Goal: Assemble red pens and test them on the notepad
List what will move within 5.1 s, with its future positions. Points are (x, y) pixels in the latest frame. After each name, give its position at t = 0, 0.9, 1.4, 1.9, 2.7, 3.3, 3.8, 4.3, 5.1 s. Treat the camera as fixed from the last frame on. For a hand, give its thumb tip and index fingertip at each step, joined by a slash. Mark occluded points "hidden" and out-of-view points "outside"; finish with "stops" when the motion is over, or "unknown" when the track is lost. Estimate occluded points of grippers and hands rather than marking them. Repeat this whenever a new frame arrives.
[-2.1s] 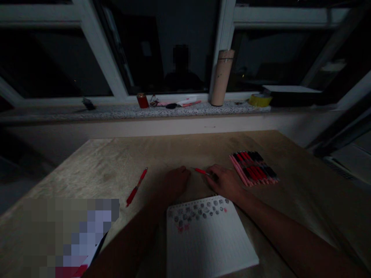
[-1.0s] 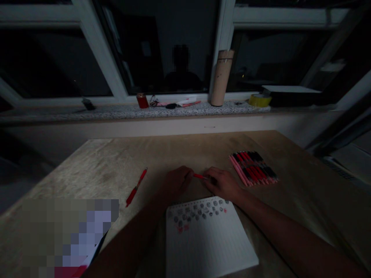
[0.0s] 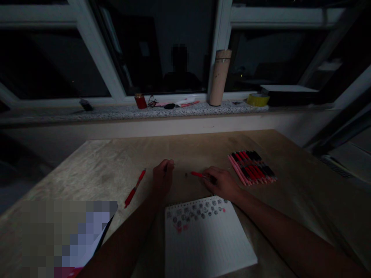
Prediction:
red pen with clear barrel: (203, 177) (204, 174) (204, 174) (204, 175) (204, 173) (204, 175) (203, 178) (209, 168) (202, 177)
red pen grip section: (197, 175) (198, 171) (198, 171) (198, 172) (198, 170) (197, 172) (197, 176) (203, 164) (195, 174)
left hand: (173, 162)/(171, 172) (190, 179)/(188, 180) (189, 181)/(188, 182) (186, 177)/(189, 177) (183, 173)/(188, 171) (186, 174)/(188, 172) (190, 175)/(188, 179) (163, 159)/(166, 167) (189, 174)/(189, 177)
right hand: (204, 179)/(203, 179) (206, 177)/(204, 175) (205, 178)/(204, 176) (206, 178)/(204, 176) (206, 177)/(205, 175) (205, 178)/(204, 176) (204, 181)/(202, 180) (209, 172)/(208, 170) (204, 180)/(202, 180)

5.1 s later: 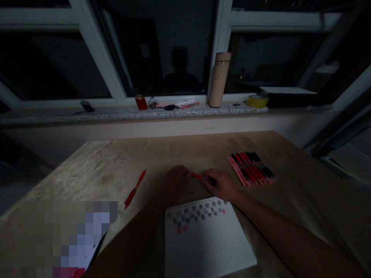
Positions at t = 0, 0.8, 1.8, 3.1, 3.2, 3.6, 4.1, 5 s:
red pen grip section: (195, 175) (184, 171) hidden hidden hidden hidden (190, 177) (188, 182)
left hand: (190, 175)/(190, 178) (183, 169)/(182, 174) (191, 177)/(189, 181) (191, 174)/(190, 183) (191, 174)/(190, 183) (190, 175)/(188, 182) (189, 174)/(189, 182) (187, 170)/(184, 181)

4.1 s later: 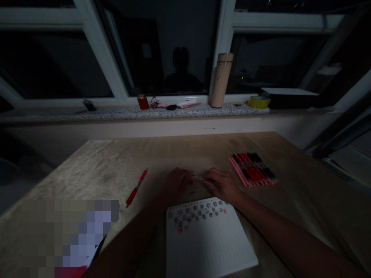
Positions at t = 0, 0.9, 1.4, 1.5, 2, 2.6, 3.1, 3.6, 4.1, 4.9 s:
red pen with clear barrel: (202, 179) (201, 175) (206, 186) (206, 187) (209, 182) (206, 183) (202, 183) (206, 187) (208, 183) (208, 183)
left hand: (191, 174)/(190, 181) (188, 170)/(185, 181) (194, 182)/(186, 186) (193, 182)/(186, 186) (189, 179)/(183, 183) (185, 174)/(181, 180) (202, 188)/(200, 186) (198, 181)/(195, 180) (184, 167)/(188, 169) (182, 177)/(183, 175)
right hand: (205, 182)/(202, 181) (204, 180)/(201, 176) (206, 188)/(207, 187) (206, 189)/(209, 189) (213, 184)/(217, 183) (208, 181)/(202, 177) (206, 186)/(204, 187) (209, 180)/(208, 179) (217, 156)/(210, 163) (210, 167)/(209, 169)

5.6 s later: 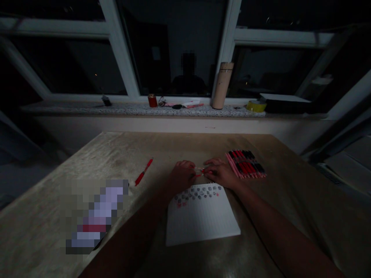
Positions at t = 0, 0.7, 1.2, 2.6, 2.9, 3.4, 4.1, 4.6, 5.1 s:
red pen with clear barrel: (205, 171) (202, 173) (201, 170) (200, 171) (204, 170) (204, 171) (204, 167) (204, 166) (208, 162)
left hand: (196, 178)/(195, 177) (196, 175)/(196, 175) (196, 171)/(195, 171) (197, 175)/(200, 172) (192, 171)/(194, 169) (191, 169)/(192, 169) (190, 168)/(191, 168) (191, 167)/(192, 165) (190, 179)/(187, 180)
right hand: (206, 175)/(204, 174) (204, 176)/(203, 176) (204, 172)/(203, 171) (203, 172)/(201, 171) (207, 172)/(206, 169) (206, 174)/(204, 172) (206, 170)/(203, 168) (206, 170)/(201, 167) (209, 165)/(208, 161)

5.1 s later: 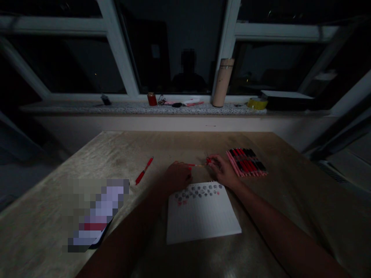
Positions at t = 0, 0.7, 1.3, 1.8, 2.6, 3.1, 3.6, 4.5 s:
red pen with clear barrel: (209, 161) (207, 162) (216, 165) (214, 164) (205, 162) (210, 158) (206, 161) (205, 165)
red ink refill: (194, 165) (193, 165) (193, 164) (193, 164) (196, 156) (212, 146) (204, 151) (196, 159)
small pen spring: hidden (189, 177) (189, 177) (189, 177) (189, 177) hidden hidden (187, 153)
left hand: (191, 178)/(188, 179) (185, 165)/(184, 165) (184, 164)/(183, 166) (183, 164)/(182, 166) (180, 157)/(181, 157) (191, 178)/(190, 177) (193, 167)/(192, 169) (186, 154)/(187, 153)
right hand: (210, 164)/(208, 160) (212, 167)/(207, 162) (216, 167)/(214, 166) (215, 167)/(213, 165) (208, 165)/(204, 163) (209, 163)/(209, 158) (206, 166)/(206, 162) (206, 169)/(202, 165)

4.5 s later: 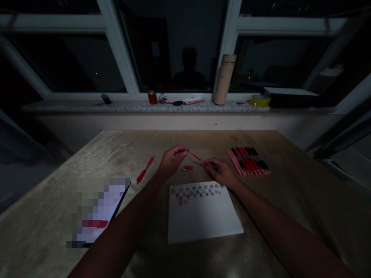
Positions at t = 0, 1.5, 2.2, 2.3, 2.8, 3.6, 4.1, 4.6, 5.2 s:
small pen spring: (188, 151) (186, 152) hidden hidden hidden (181, 152) (184, 156) hidden hidden
left hand: (187, 153)/(188, 152) (184, 154)/(187, 154) (187, 160)/(187, 147) (186, 162)/(186, 152) (189, 173)/(184, 175) (178, 153)/(179, 153) (182, 157)/(183, 157) (190, 160)/(188, 159) (192, 160)/(193, 161)

